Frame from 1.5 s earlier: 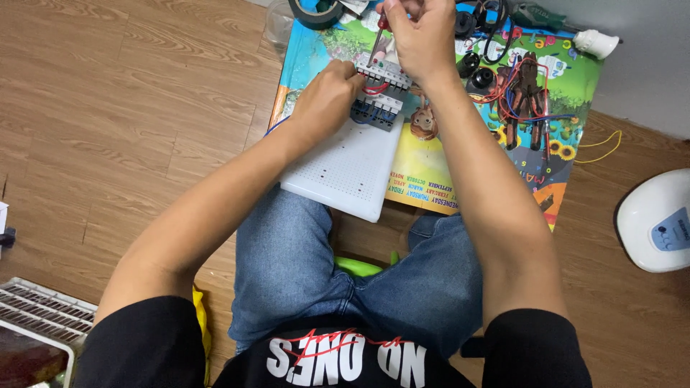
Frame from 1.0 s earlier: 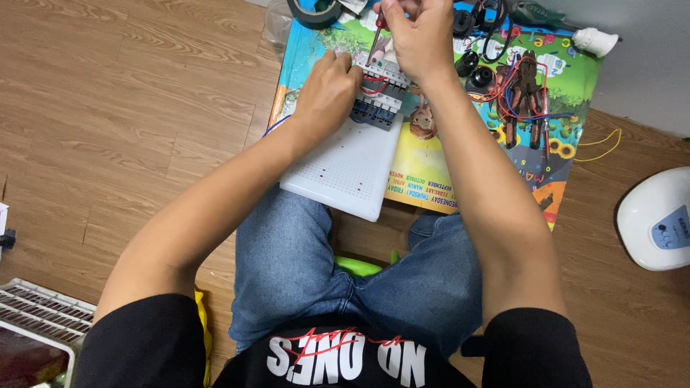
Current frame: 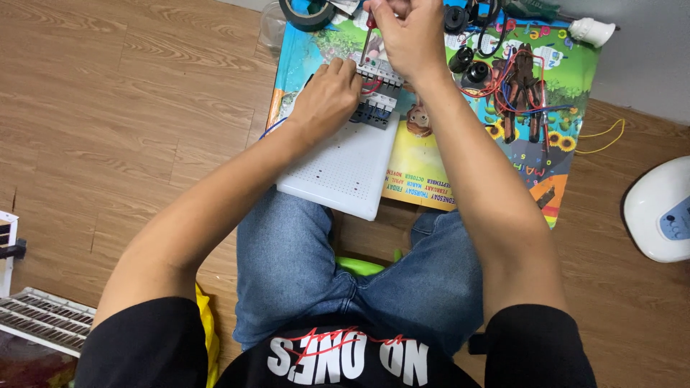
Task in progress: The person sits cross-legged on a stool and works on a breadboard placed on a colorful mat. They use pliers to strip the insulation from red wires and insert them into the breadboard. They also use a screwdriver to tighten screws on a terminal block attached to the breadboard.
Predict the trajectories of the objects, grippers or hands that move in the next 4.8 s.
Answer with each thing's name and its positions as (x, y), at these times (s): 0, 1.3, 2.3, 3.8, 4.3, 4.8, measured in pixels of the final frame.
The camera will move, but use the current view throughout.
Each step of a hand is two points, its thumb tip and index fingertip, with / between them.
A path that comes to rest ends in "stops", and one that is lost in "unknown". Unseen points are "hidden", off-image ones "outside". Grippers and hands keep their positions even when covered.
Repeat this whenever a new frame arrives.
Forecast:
short red jumper wire: (368, 88) (349, 80) (363, 89) (380, 85) stops
left hand: (348, 84)/(350, 83) (333, 70)/(331, 72) (345, 90)/(333, 96) (356, 88)/(360, 90) (359, 85)/(355, 87) (365, 82)/(360, 85)
right hand: (376, 1)/(372, 3) outside/(379, 2) outside/(392, 5) (366, 1)/outside stops

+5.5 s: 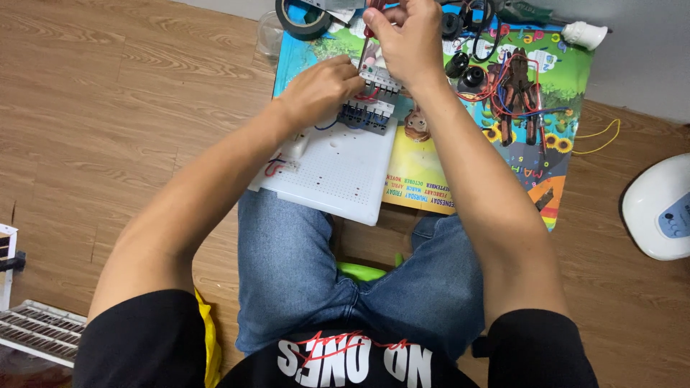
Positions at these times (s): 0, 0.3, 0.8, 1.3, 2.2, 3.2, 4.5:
red-handled screwdriver: (369, 31) (367, 31) (369, 34) (367, 34) (362, 33) (352, 35) (357, 39)
short red jumper wire: (365, 98) (366, 93) (362, 83) (372, 95) (376, 93) (356, 99) (356, 102)
left hand: (348, 86)/(351, 91) (359, 87)/(355, 93) (349, 82)/(354, 88) (353, 92)/(360, 91) (353, 99)/(357, 95) (354, 121)/(356, 60) (357, 115)/(356, 65)
right hand: (366, 11)/(371, 5) (365, 10)/(369, 1) (367, 10)/outside (361, 10)/(363, 15) (360, 3)/outside (351, 2)/(349, 7) outside/(375, 31)

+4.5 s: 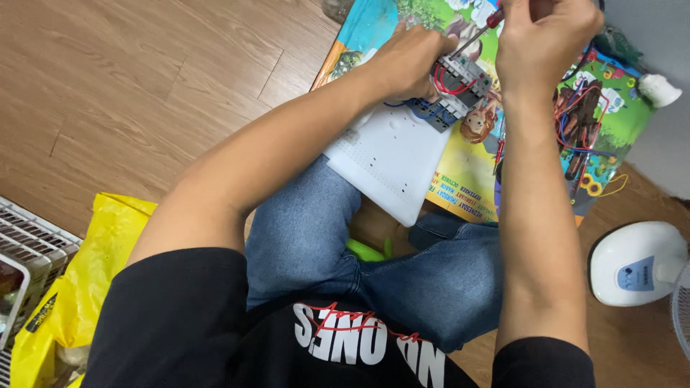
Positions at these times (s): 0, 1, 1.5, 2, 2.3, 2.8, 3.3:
left hand: (434, 100)/(456, 44) (455, 98)/(457, 38) (454, 101)/(458, 37) stops
right hand: outside/(518, 19) outside outside outside outside outside outside

